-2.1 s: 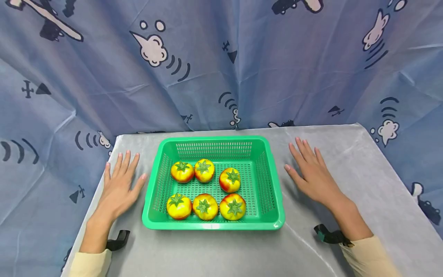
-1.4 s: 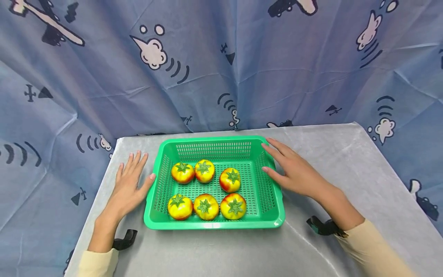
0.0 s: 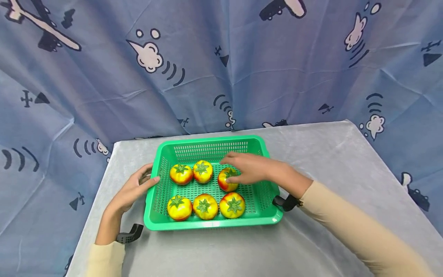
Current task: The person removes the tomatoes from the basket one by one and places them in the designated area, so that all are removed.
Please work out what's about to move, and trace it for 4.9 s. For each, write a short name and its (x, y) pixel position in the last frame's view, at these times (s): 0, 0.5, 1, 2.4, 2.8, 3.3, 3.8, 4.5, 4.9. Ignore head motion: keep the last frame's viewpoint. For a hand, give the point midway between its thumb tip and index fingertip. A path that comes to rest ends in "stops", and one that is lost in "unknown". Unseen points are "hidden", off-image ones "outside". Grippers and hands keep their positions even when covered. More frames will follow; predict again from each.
yellow-red tomato: (228, 179) (225, 179) (224, 179) (243, 155) (255, 151) (272, 148) (281, 150) (284, 157) (284, 157)
right hand: (231, 173) (228, 179) (227, 179) (248, 156) (259, 151) (277, 147) (285, 149) (289, 155) (290, 155)

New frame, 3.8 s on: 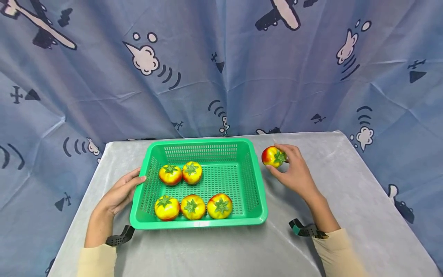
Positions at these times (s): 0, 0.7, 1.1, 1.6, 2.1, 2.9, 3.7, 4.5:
right hand: (278, 156) (281, 162) (283, 162) (282, 161) (283, 161) (285, 158) (273, 150) (233, 146)

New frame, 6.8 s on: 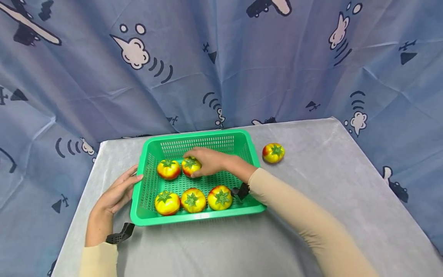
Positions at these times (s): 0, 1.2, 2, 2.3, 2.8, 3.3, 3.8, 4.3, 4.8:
yellow-red tomato: (192, 166) (216, 154) (244, 149) (252, 149) (269, 147) (281, 145) (290, 144) (295, 146) (296, 152)
right hand: (195, 167) (220, 154) (248, 149) (257, 149) (274, 148) (287, 144) (295, 143) (300, 145) (300, 150)

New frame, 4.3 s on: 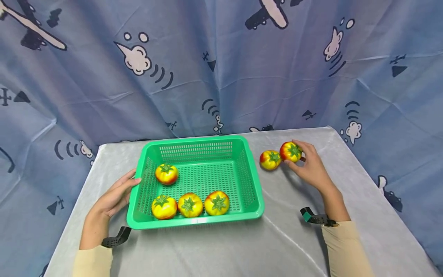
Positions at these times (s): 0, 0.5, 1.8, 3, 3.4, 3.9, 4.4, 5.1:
right hand: (296, 151) (296, 156) (297, 157) (286, 148) (270, 143) (241, 145) (220, 148) (194, 157)

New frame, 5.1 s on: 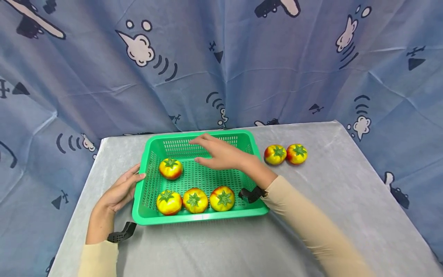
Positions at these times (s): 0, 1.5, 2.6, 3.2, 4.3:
yellow-red tomato: (170, 168) (171, 169) (172, 168) (174, 167) (222, 147)
right hand: (200, 152) (175, 167) (176, 169) (177, 167) (226, 147)

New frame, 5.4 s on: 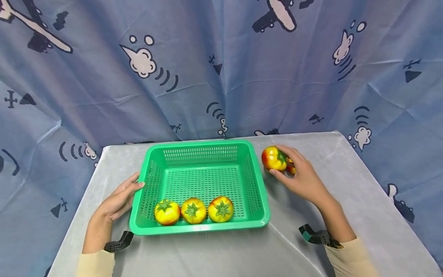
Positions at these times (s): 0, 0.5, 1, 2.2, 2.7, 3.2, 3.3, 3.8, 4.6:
yellow-red tomato: (275, 159) (292, 158) (305, 157) (319, 160) stops
right hand: (280, 158) (299, 157) (310, 156) (325, 158) (323, 163) (323, 163) (322, 161) (324, 161) (321, 154)

